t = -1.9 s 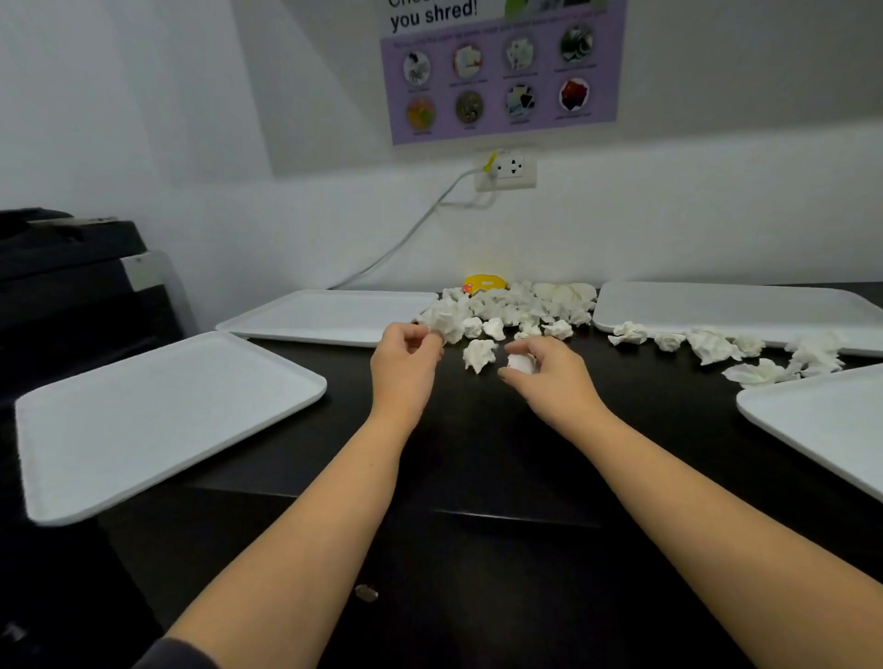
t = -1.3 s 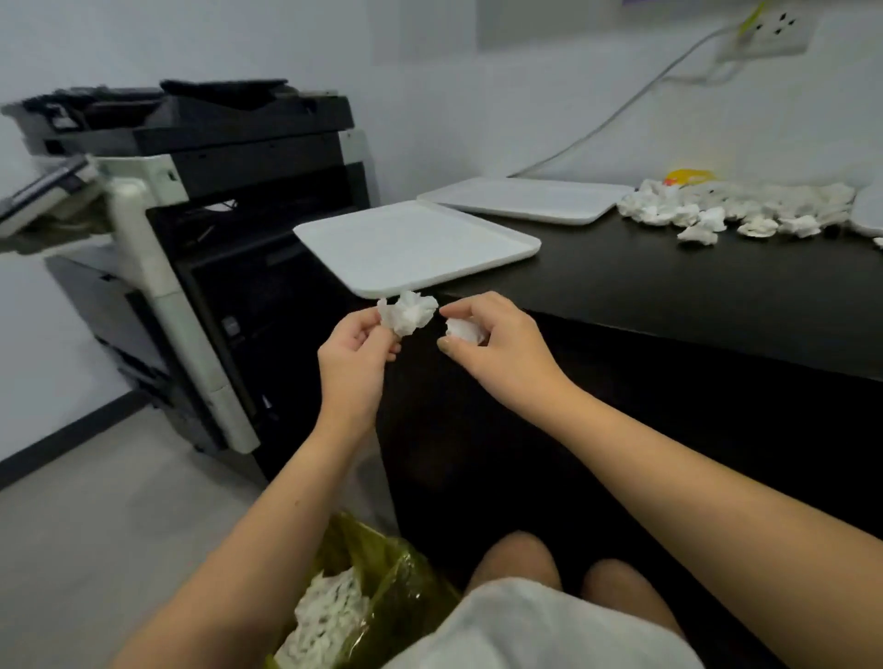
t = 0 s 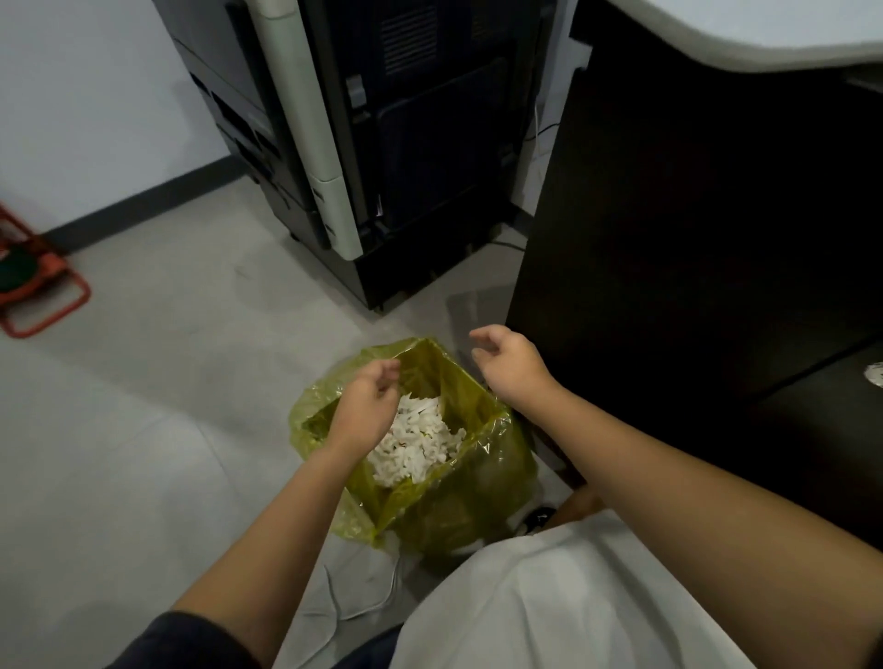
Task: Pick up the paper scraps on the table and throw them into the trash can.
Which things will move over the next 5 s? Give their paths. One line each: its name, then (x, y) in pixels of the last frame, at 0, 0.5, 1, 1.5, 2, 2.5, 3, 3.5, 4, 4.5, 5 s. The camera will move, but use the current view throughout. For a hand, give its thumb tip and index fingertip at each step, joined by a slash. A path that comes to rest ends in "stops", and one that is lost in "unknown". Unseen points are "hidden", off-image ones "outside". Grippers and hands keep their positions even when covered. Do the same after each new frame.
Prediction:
crumpled white paper scrap: outside outside outside outside outside outside (763, 249) (393, 397) hidden hidden hidden
crumpled white paper scrap: outside outside outside outside outside outside (865, 236) (482, 397) hidden hidden hidden
left hand: (393, 384)/(399, 362) (602, 215)/(611, 199) outside outside outside outside (814, 259)/(820, 259) (401, 402)/(398, 389) (385, 407)/(378, 384) (484, 313)/(503, 298) outside
right hand: (476, 347)/(470, 328) (664, 198)/(638, 150) outside outside outside outside (864, 279)/(825, 284) (481, 400)/(472, 384) (454, 394)/(451, 367) (547, 301)/(528, 271) outside

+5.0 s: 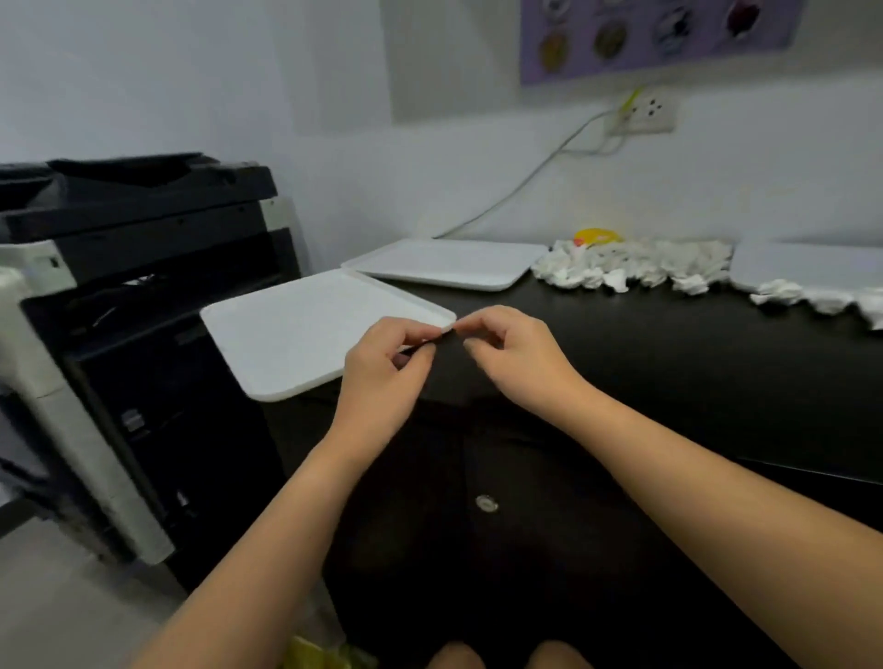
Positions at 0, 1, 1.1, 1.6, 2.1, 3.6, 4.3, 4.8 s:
crumpled white paper scrap: (615, 280) hidden hidden (605, 275) (545, 301) hidden hidden hidden
crumpled white paper scrap: (691, 284) (683, 282) (678, 284) (672, 295) (586, 323) hidden hidden hidden
left hand: (432, 345)/(448, 330) (632, 282)/(626, 268) (622, 279)/(624, 266) (602, 284)/(613, 260) (541, 321)/(552, 280) outside (275, 458)/(296, 437) (496, 327)/(514, 311)
right hand: (471, 340)/(451, 325) (671, 287)/(679, 273) (677, 289)/(676, 281) (674, 296)/(669, 296) (583, 325)/(578, 322) (242, 649)/(241, 631) (338, 399)/(325, 383) (591, 309)/(577, 295)

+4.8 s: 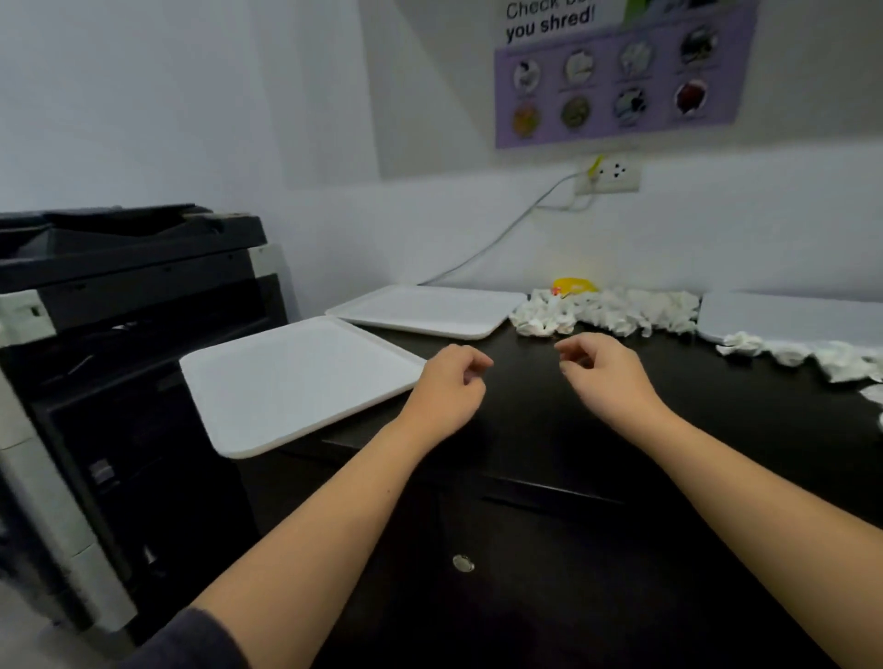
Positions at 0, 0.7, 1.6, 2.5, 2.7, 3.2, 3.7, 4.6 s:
crumpled white paper scrap: (535, 327) hidden (519, 352) outside outside hidden hidden hidden
crumpled white paper scrap: hidden hidden (561, 353) outside outside hidden hidden hidden
left hand: (473, 379)/(490, 362) (550, 332)/(541, 310) (523, 364)/(518, 330) outside/(131, 665) outside outside outside/(132, 660) (482, 366)/(497, 346)
right hand: (564, 362)/(551, 348) (577, 327)/(576, 314) (564, 356)/(556, 351) outside/(220, 666) outside outside (194, 645)/(172, 621) (558, 368)/(542, 349)

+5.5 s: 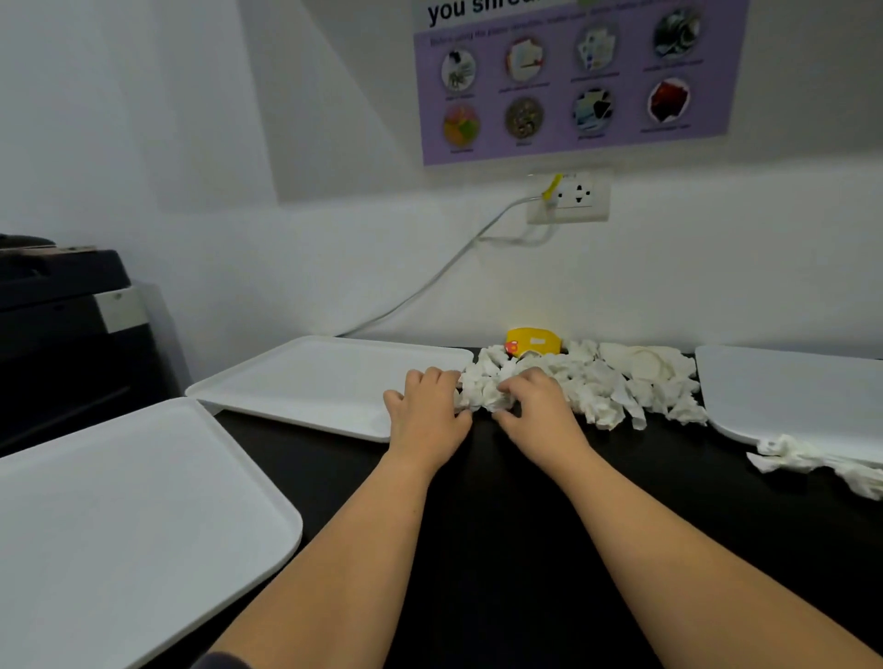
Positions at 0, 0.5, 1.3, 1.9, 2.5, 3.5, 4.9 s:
crumpled white paper scrap: (462, 399) (452, 411) outside hidden hidden hidden hidden
crumpled white paper scrap: (497, 399) (499, 417) outside outside hidden hidden hidden
left hand: (465, 400)/(458, 370) (450, 409)/(448, 396) outside unknown
right hand: (496, 407)/(498, 387) (521, 425)/(504, 417) outside outside outside outside (498, 401)/(495, 383)

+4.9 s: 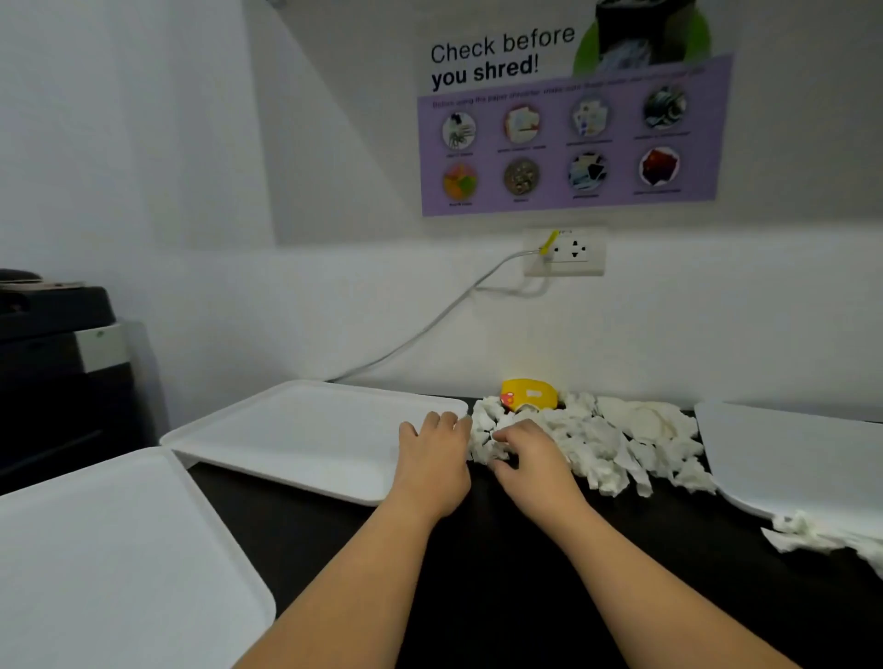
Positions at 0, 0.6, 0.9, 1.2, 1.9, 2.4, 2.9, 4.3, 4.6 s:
crumpled white paper scrap: hidden hidden hidden hidden (468, 481) (397, 634) hidden hidden hidden
crumpled white paper scrap: hidden (497, 461) (508, 457) (514, 455) (537, 487) (496, 630) hidden hidden hidden
left hand: (452, 461)/(462, 431) (462, 441)/(470, 446) (459, 447)/(472, 422) (482, 454)/(485, 420) (472, 489)/(468, 481) (409, 652)/(410, 627) unknown
right hand: (495, 459)/(492, 440) (505, 459)/(493, 458) (516, 455)/(506, 451) (521, 455)/(511, 446) (550, 490)/(538, 481) (497, 630)/(491, 608) unknown

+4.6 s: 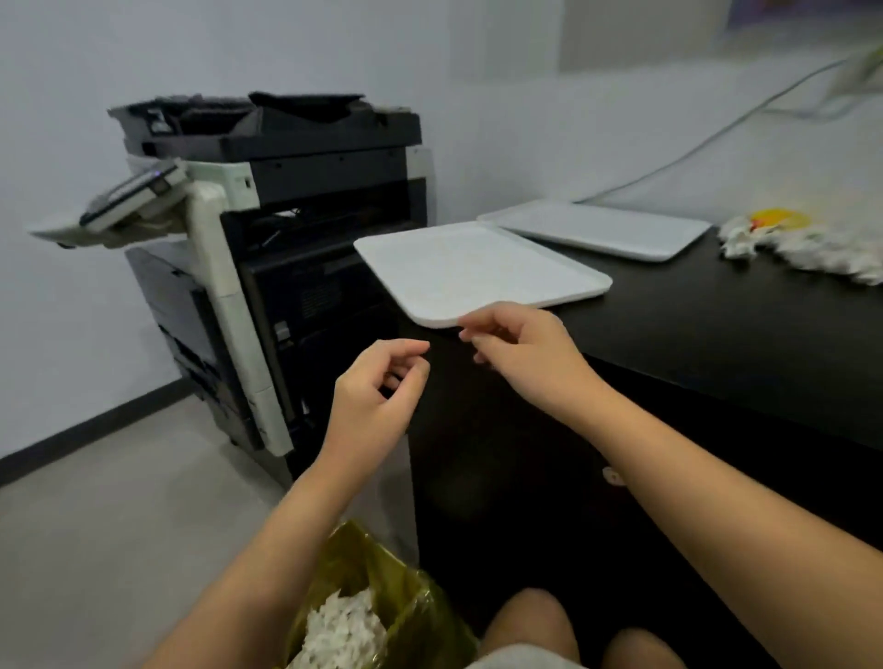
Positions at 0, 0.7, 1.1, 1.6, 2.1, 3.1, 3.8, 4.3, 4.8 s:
small crumpled white paper scrap: (738, 248) (738, 248) (738, 248) (735, 254) (725, 260) (394, 446) (269, 601) hidden hidden
crumpled white paper scrap: hidden (810, 245) (810, 245) (790, 251) (811, 242) (449, 431) (318, 564) hidden hidden
left hand: (423, 367)/(432, 345) (730, 270)/(735, 257) (733, 259)/(737, 236) (743, 254)/(744, 233) (728, 263)/(740, 247) (400, 452)/(401, 436) (276, 600)/(260, 582) (283, 569)/(276, 547) (411, 407)/(416, 386)
right hand: (472, 337)/(453, 326) (871, 290)/(858, 265) (819, 266)/(831, 239) (811, 257)/(790, 248) (814, 257)/(796, 253) (444, 445)/(432, 440) (333, 563)/(331, 548) (353, 531)/(345, 525) (448, 393)/(438, 380)

